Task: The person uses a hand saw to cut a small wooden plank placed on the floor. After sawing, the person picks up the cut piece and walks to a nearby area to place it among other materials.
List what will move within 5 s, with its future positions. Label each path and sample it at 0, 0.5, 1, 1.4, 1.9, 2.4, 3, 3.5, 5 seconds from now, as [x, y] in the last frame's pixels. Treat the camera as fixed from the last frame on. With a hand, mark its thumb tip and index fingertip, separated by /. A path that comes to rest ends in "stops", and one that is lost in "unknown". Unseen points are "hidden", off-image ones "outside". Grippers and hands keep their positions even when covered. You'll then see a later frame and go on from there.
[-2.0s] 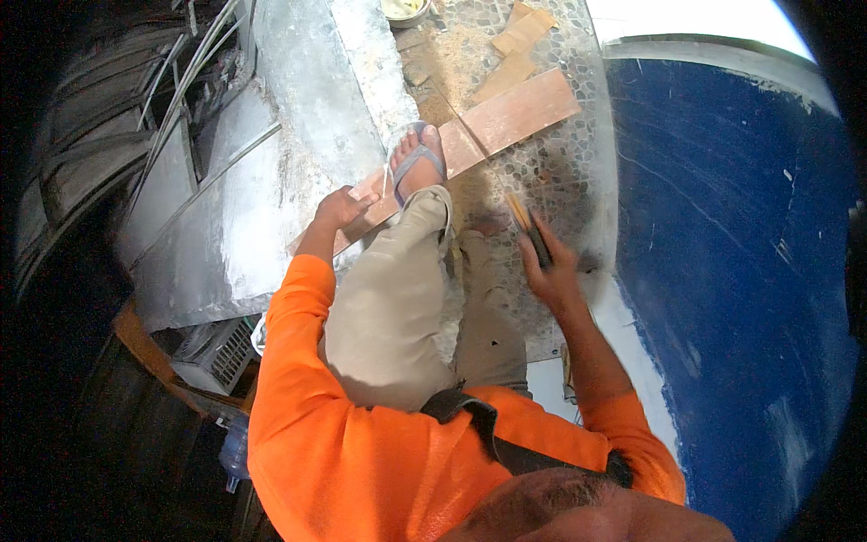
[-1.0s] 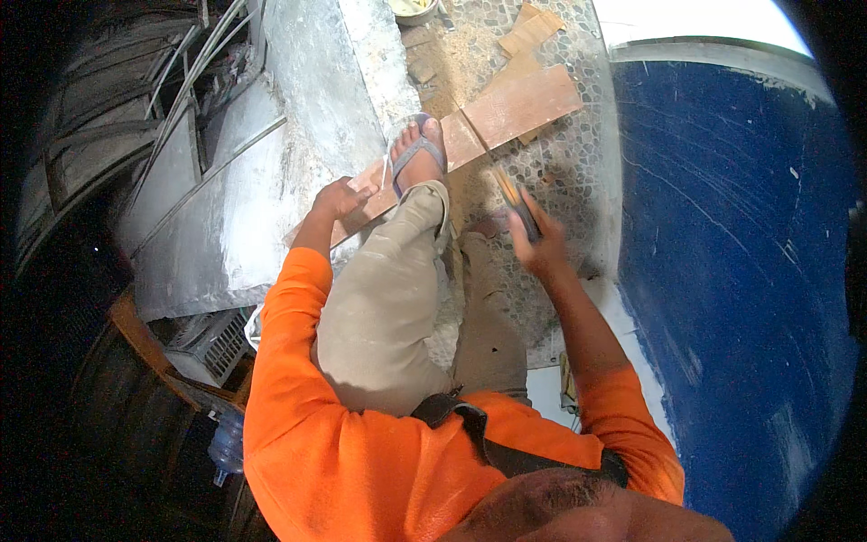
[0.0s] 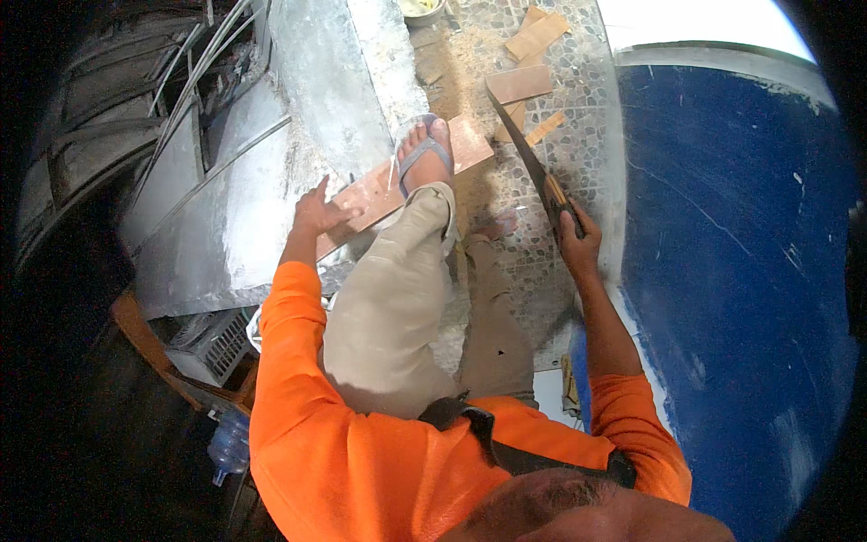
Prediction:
hand saw with wooden and black handle: [531, 165] [534, 182] [560, 161] [516, 180] [511, 188] [521, 212] [488, 178] [526, 224] [488, 150]
reddish wooden plank: [401, 182] [399, 176] [459, 147] [459, 145] [489, 128] [487, 131] stops
left hand: [361, 215]/[326, 179] [344, 210]/[318, 183] [383, 151]/[374, 132] [366, 168]/[343, 165] [385, 158]/[378, 152] [387, 162]/[375, 156] [388, 165]/[378, 157] stops
right hand: [558, 212]/[566, 197] [561, 224]/[569, 212] [577, 238]/[588, 216] [540, 264]/[553, 237] [545, 271]/[555, 242] [550, 305]/[564, 273] [515, 266]/[528, 233] [554, 312]/[563, 277] [511, 211]/[523, 180]

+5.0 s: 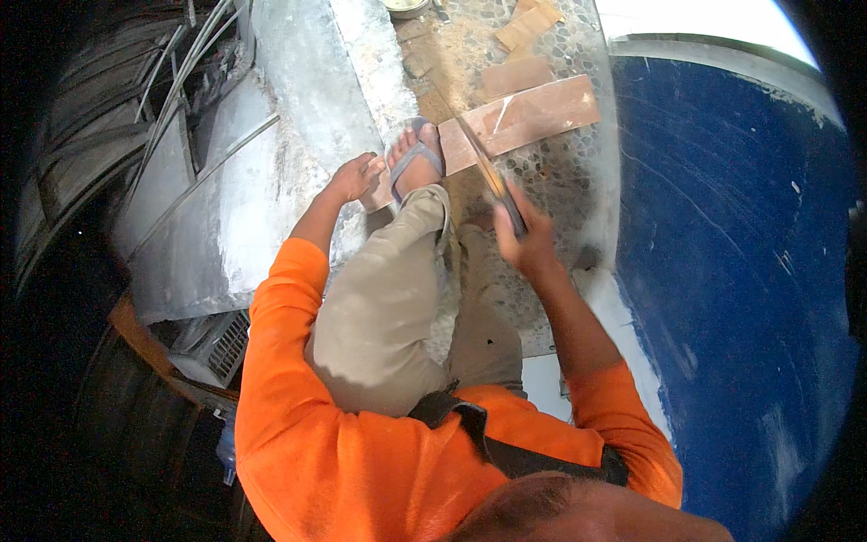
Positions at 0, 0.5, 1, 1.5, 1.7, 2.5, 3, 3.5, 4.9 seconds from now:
hand saw with wooden and black handle: [481, 154] [504, 206] [516, 230] [480, 157] [512, 224] [483, 163] [511, 222] [506, 218] [476, 158]
right hand: [504, 216]/[516, 184] [528, 292]/[540, 258] [541, 310]/[549, 280] [504, 221]/[514, 192] [538, 309]/[548, 276] [507, 231]/[517, 199] [537, 299]/[545, 267] [529, 296]/[541, 263] [491, 220]/[503, 186]

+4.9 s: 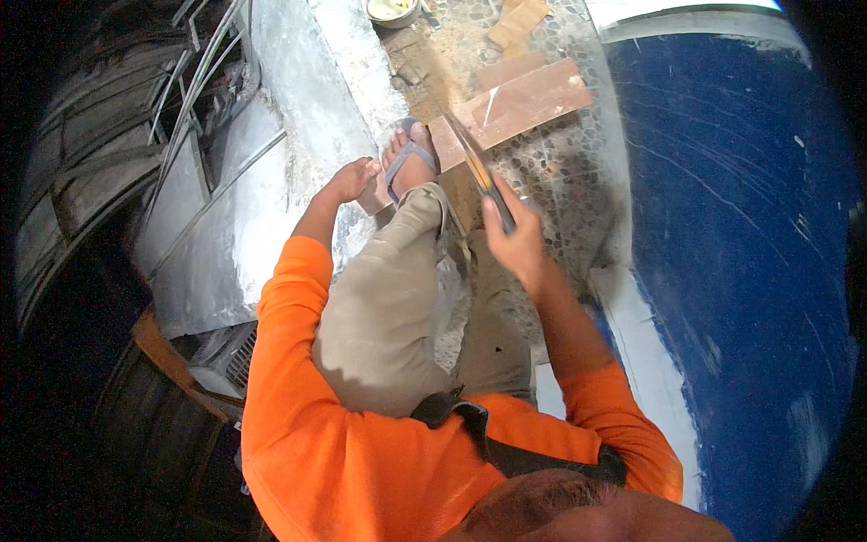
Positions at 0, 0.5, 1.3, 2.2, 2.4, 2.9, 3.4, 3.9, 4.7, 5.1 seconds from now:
hand saw with wooden and black handle: [466, 146] [455, 110] [481, 164] [507, 208] [458, 111] [491, 180] [517, 224] [482, 162] [518, 227] [457, 116]
right hand: [485, 207]/[496, 173] [474, 153]/[481, 129] [507, 236]/[519, 200] [548, 300]/[555, 264] [476, 152]/[484, 127] [528, 257]/[533, 220] [552, 323]/[560, 287] [512, 230]/[519, 201] [548, 314]/[556, 279] [476, 163]/[482, 138]

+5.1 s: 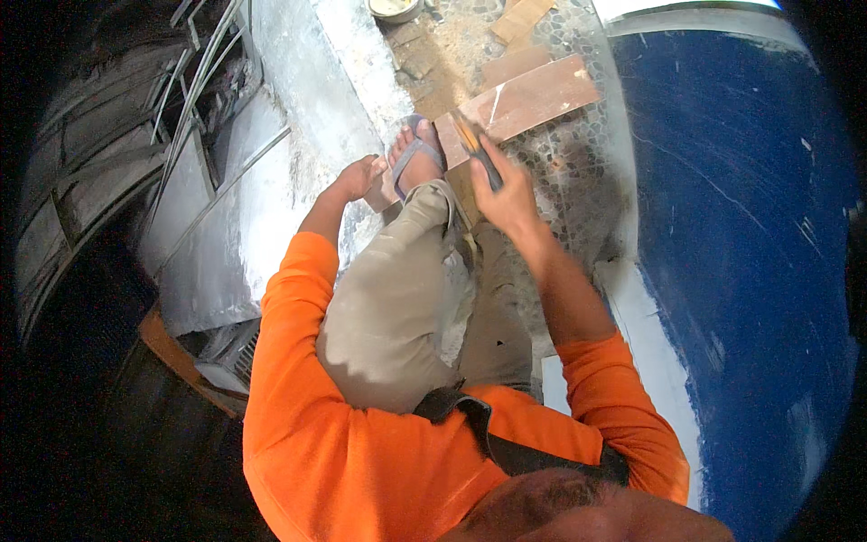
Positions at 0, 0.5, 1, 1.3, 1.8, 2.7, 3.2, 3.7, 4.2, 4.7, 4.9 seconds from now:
hand saw with wooden and black handle: [459, 119] [473, 140] [523, 222] [458, 118] [481, 162] [475, 143] [468, 125] [509, 196] [532, 227] [479, 153] [529, 224]
right hand: [479, 166]/[485, 141] [497, 195]/[502, 166] [560, 314]/[566, 278] [473, 159]/[481, 138] [508, 227]/[515, 193] [499, 201]/[507, 172] [497, 176]/[502, 151] [549, 280]/[555, 244] [565, 316]/[572, 281] [508, 213]/[513, 183] [566, 315]/[574, 277]

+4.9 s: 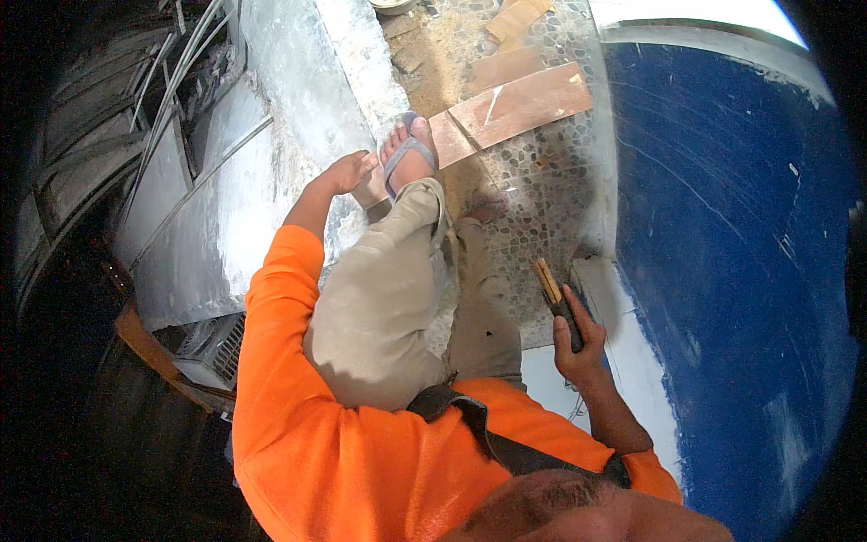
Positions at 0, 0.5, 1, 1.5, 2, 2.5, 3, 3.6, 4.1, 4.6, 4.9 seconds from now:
hand saw with wooden and black handle: [522, 226] [481, 165] [454, 108] [485, 167] [526, 233] [488, 173] [451, 114] [460, 119] [507, 211] [523, 238] [460, 123]
right hand: [554, 316]/[563, 280] [510, 237]/[517, 205] [468, 146]/[476, 121] [517, 231]/[522, 200] [563, 321]/[569, 287] [516, 245]/[527, 212] [469, 155]/[478, 131] [480, 159]/[489, 132] [543, 290]/[550, 256] [556, 326]/[562, 293] [484, 173]/[491, 146]

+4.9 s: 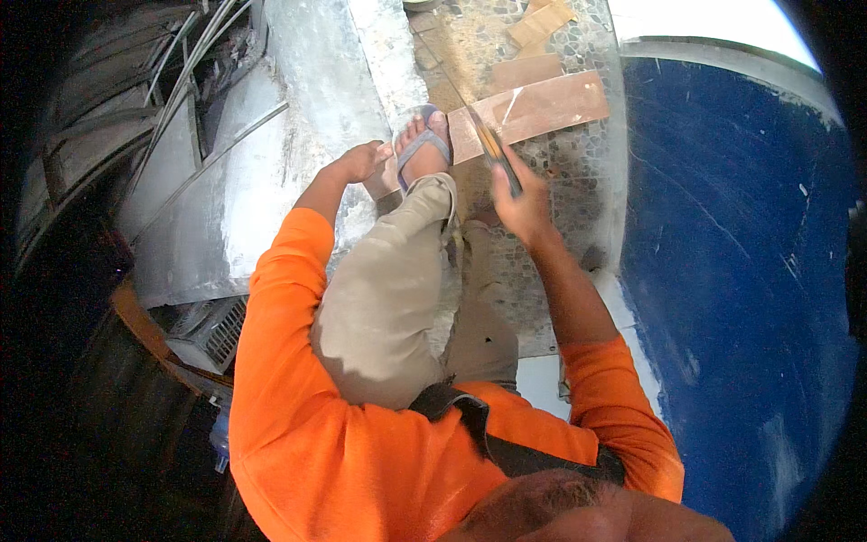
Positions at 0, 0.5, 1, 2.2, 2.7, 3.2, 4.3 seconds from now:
hand saw with wooden and black handle: [475, 121] [525, 219] [527, 229] [486, 145] [476, 121] [524, 219] [502, 181]
right hand: [496, 172]/[504, 146] [563, 309]/[569, 276] [560, 318]/[569, 285] [509, 207]/[517, 179] [495, 170]/[504, 143] [559, 309]/[567, 274] [532, 257]/[540, 224]

